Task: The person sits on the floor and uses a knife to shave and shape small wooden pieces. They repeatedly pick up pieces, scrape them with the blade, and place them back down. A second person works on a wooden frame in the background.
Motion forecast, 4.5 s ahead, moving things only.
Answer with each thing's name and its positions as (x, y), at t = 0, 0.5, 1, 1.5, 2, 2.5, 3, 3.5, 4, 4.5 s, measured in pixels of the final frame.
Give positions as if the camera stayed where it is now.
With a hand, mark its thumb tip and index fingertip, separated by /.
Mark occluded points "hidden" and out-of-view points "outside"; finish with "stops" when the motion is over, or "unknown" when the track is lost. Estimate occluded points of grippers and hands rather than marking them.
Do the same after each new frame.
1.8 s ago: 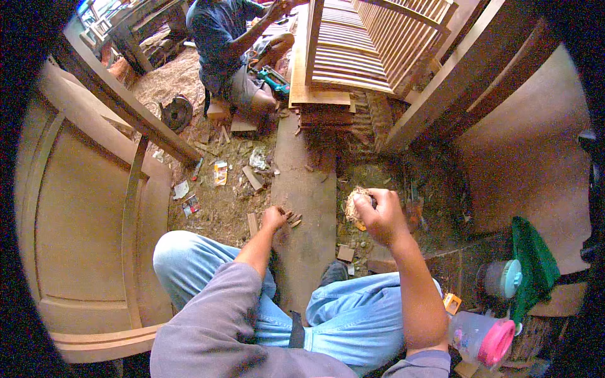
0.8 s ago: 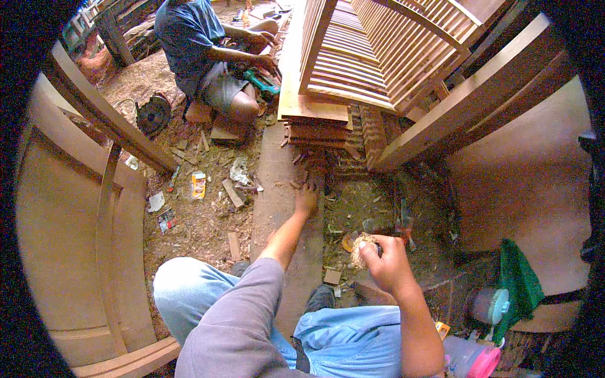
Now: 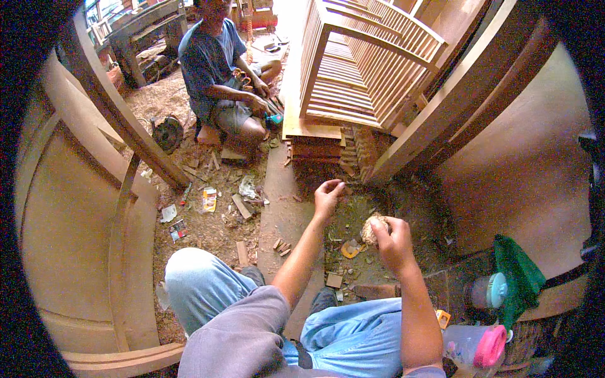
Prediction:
chisel with frayed wooden handle: (374, 230) (426, 228) (443, 250) (480, 291) (447, 325) (378, 249) (378, 266) (372, 260) stops
small wooden peg: (344, 184) (406, 210) (428, 240) (463, 276) (420, 220) (380, 194) (405, 222) (397, 215) (401, 224) (401, 224)
left hand: (343, 184)/(341, 181) (406, 214)/(404, 202) (426, 245)/(428, 228) (456, 291)/(463, 268) (411, 221)/(420, 219) (373, 196)/(381, 188) (400, 223)/(403, 221) (391, 217)/(394, 213) (394, 223)/(397, 221) (395, 225)/(398, 223)
right hand: (373, 221)/(375, 231) (405, 227)/(435, 212) (418, 251)/(455, 231) (463, 285)/(490, 271) (444, 330)/(467, 287) (367, 258)/(377, 227) (363, 281)/(370, 249) (361, 271)/(371, 246) (359, 269)/(368, 244) (358, 269)/(366, 247)

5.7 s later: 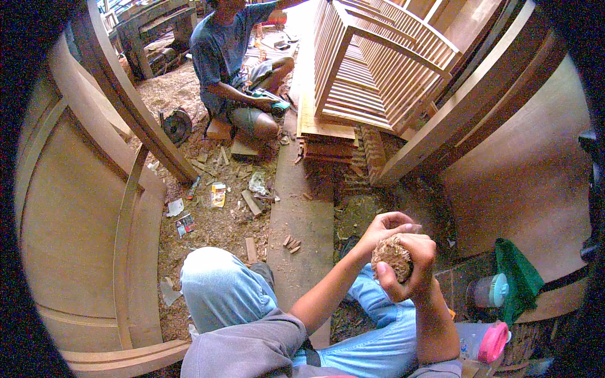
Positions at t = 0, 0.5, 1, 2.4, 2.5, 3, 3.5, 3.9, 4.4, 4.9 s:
chisel with frayed wooden handle: (392, 258) (393, 257) (394, 257) (384, 257) (389, 245) (389, 254) (388, 250) (384, 243) (390, 244) (380, 231)
left hand: (413, 226)/(413, 227) (411, 238)/(415, 229) (412, 236)/(413, 235) (407, 231)/(413, 218) (406, 230)/(413, 217) (406, 234)/(410, 222) (409, 238)/(412, 226) (409, 239)/(412, 228) (409, 240)/(411, 231) (401, 232)/(402, 226)
right hand: (377, 268)/(387, 257) (383, 265)/(391, 249) (381, 269)/(396, 240) (373, 266)/(383, 252) (379, 254)/(388, 244) (379, 255)/(388, 240) (377, 254)/(386, 237) (378, 247)/(386, 232) (379, 249)/(389, 228) (369, 235)/(380, 219)

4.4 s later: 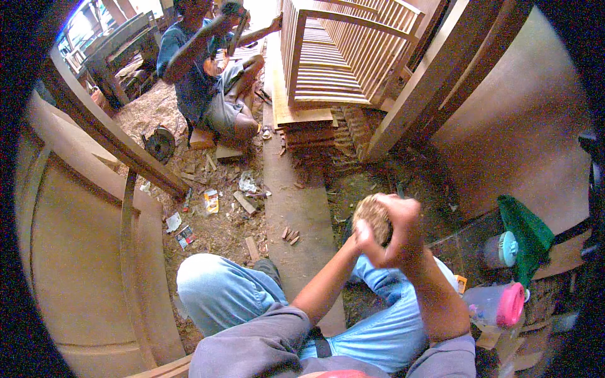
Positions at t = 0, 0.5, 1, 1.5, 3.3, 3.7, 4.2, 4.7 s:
chisel with frayed wooden handle: (372, 219) (362, 208) (351, 217) (384, 230) (376, 165) (411, 100) (373, 131) (384, 145)
small wooden peg: hidden hidden hidden hidden (292, 128) (304, 126) (319, 119) (368, 124)
left hand: (400, 212)/(401, 202) (390, 205)/(391, 198) (393, 208)/(393, 202) (394, 184)/(392, 180) (284, 134)/(284, 126) (297, 128)/(294, 122) (313, 122)/(310, 117) (366, 131)/(362, 126)
right hand: (361, 227)/(369, 202) (350, 213)/(361, 194) (342, 232)/(350, 212) (373, 245)/(382, 220) (368, 175)/(387, 158) (450, 125)/(445, 124) (389, 131)/(377, 134) (376, 144)/(377, 141)

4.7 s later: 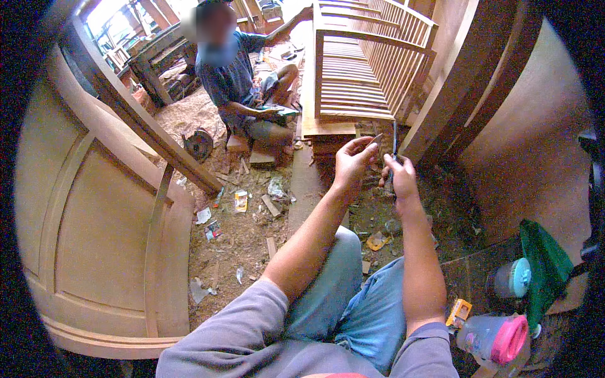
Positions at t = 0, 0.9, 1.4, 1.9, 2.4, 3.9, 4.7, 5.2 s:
chisel with frayed wooden handle: (394, 159) (356, 164) (371, 163) (385, 158) (353, 167) (353, 167) (383, 157) (356, 169)
small wooden peg: (377, 138) (334, 130) (338, 134) (353, 137) (333, 135) (335, 140) (350, 145) (333, 143)
left hand: (374, 144)/(372, 140) (335, 137)/(337, 132) (336, 140)/(336, 135) (348, 143)/(346, 138) (328, 139)/(328, 134) (333, 141)/(332, 136) (344, 151)/(344, 148) (333, 144)/(335, 140)
right hand: (385, 158)/(388, 155) (356, 168)/(354, 147) (371, 165)/(366, 145) (383, 156)/(385, 139) (351, 172)/(350, 150) (349, 175)/(352, 149) (376, 162)/(380, 143) (358, 176)/(353, 154)

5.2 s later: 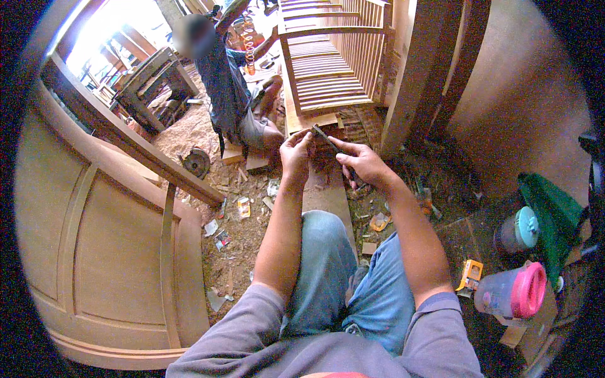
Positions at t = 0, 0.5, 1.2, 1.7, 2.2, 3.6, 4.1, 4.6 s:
chisel with frayed wooden handle: (337, 150) (343, 150) (330, 153) (375, 130) (332, 153) (358, 152) (350, 156) (326, 156)
small wooden peg: (312, 131) (312, 130) (308, 126) (326, 132) (310, 128) (311, 130) (320, 130) (312, 132)
right hand: (339, 155)/(332, 138) (340, 154)/(333, 135) (330, 160)/(323, 141) (367, 132)/(371, 124) (334, 160)/(327, 141) (353, 145)/(352, 128) (348, 145)/(349, 130) (329, 165)/(323, 145)

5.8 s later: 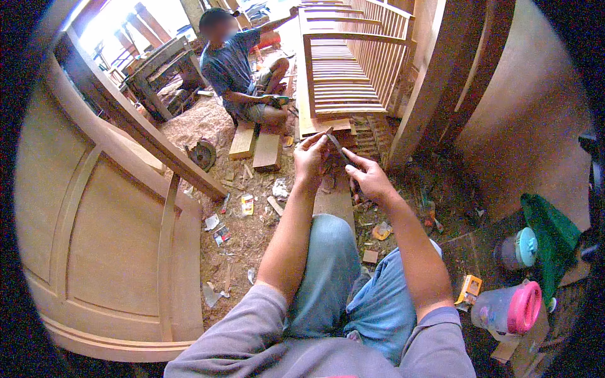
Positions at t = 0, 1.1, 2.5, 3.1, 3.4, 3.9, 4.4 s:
chisel with frayed wooden handle: (345, 159) (386, 142) (347, 158) (350, 157) (353, 155) (374, 167) (403, 148)
small wooden peg: (328, 132) (345, 138) (329, 133) (330, 131) (336, 126) (335, 132) (353, 143)
left hand: (324, 136)/(327, 134) (337, 143)/(338, 138) (326, 136)/(328, 133) (327, 136)/(326, 131) (334, 136)/(335, 131) (333, 137)/(331, 133) (346, 144)/(347, 138)
right hand: (345, 167)/(343, 149) (383, 143)/(382, 136) (350, 160)/(346, 147) (352, 164)/(347, 146) (355, 154)/(351, 150) (370, 153)/(367, 140) (400, 142)/(396, 141)

